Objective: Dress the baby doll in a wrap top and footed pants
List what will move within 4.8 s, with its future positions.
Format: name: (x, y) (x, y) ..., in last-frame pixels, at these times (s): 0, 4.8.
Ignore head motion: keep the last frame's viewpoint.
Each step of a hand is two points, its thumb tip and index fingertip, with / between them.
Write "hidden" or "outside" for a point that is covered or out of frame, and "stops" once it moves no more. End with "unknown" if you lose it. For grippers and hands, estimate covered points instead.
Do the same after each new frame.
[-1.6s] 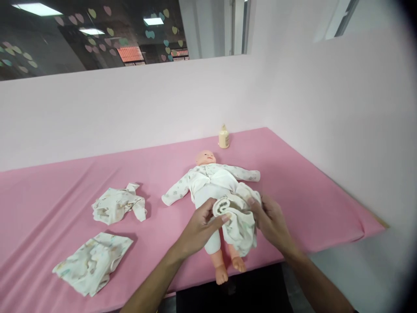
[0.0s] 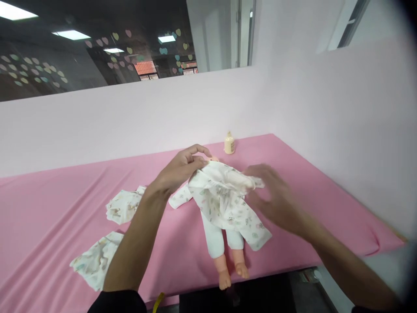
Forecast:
white patterned baby pants: (225, 197) (247, 208)
left hand: (210, 163)/(212, 158) (232, 206)/(239, 197)

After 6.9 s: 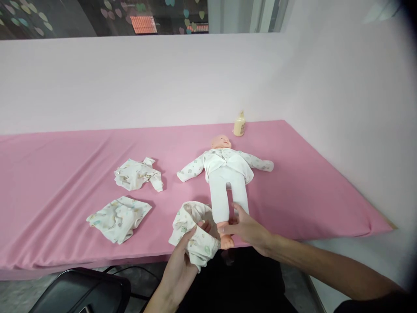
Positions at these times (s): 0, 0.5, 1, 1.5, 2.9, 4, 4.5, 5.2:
white patterned baby pants: (194, 231) (209, 259) (215, 253) (213, 248) (212, 235) (206, 223) (207, 204) (206, 204)
left hand: (198, 227)/(202, 218) (202, 237)/(210, 223) (205, 228)/(212, 214) (203, 221)/(214, 211) (217, 229)/(218, 224) (187, 217)/(181, 207) (175, 214)/(176, 207) (190, 223)/(175, 212)
right hand: (222, 227)/(231, 200) (214, 219)/(219, 201) (214, 222)/(231, 194) (214, 234)/(213, 235) (219, 241)/(219, 224) (225, 235)/(215, 223) (227, 192)/(230, 194) (217, 184)/(222, 187)

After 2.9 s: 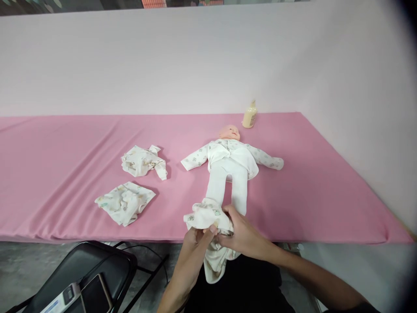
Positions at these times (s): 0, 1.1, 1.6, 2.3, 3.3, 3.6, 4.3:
white patterned baby pants: (212, 228) (207, 216) (208, 197) (208, 198) (207, 192) (210, 195) (208, 189)
baby doll in a white wrap top: (229, 167) (229, 165) (225, 162) (224, 162) (219, 161) stops
left hand: (217, 224)/(219, 217) (187, 209)/(183, 198) (175, 204)/(178, 197) (190, 213)/(176, 202) (184, 178)/(187, 178) (202, 192)/(211, 180) (207, 175)/(213, 170)
right hand: (218, 234)/(220, 218) (225, 230)/(215, 216) (230, 186)/(233, 188) (221, 178)/(225, 181) (223, 179)/(225, 177) (218, 174)/(217, 173) (221, 184)/(219, 183)

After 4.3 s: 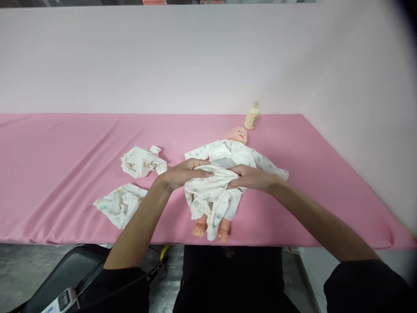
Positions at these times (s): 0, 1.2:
left hand: (213, 179)/(219, 173) (216, 168)/(219, 170)
right hand: (227, 188)/(225, 187) (239, 186)/(231, 180)

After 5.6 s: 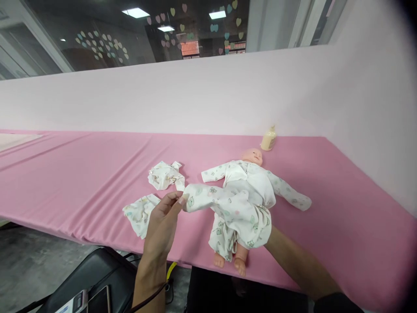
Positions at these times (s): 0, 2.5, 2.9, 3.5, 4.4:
white patterned baby pants: (236, 216) (229, 219) (226, 221) (225, 233) (233, 248)
left hand: (186, 197)/(187, 193) (238, 241)/(241, 231) (228, 215)/(230, 227) (231, 237)/(232, 226) (240, 256)/(229, 233)

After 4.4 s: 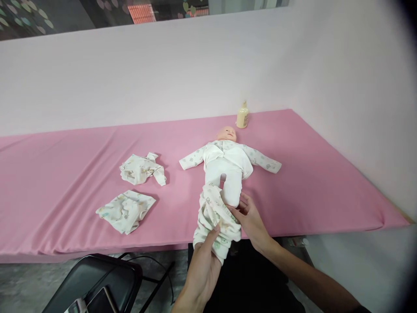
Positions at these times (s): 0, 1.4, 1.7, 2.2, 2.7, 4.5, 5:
white patterned baby pants: (216, 219) (218, 210) (219, 208) (222, 204) (221, 207) (225, 202) (226, 199)
left hand: (221, 223)/(211, 208) (236, 219)/(238, 211) (237, 220)/(236, 207) (235, 217)/(233, 208) (238, 223)/(232, 216) unknown
right hand: (229, 206)/(235, 192) (240, 233)/(235, 231) (238, 224)/(241, 224) (239, 213)/(241, 212) (238, 220)/(240, 214) (208, 185)/(213, 185) (207, 175)/(213, 179)

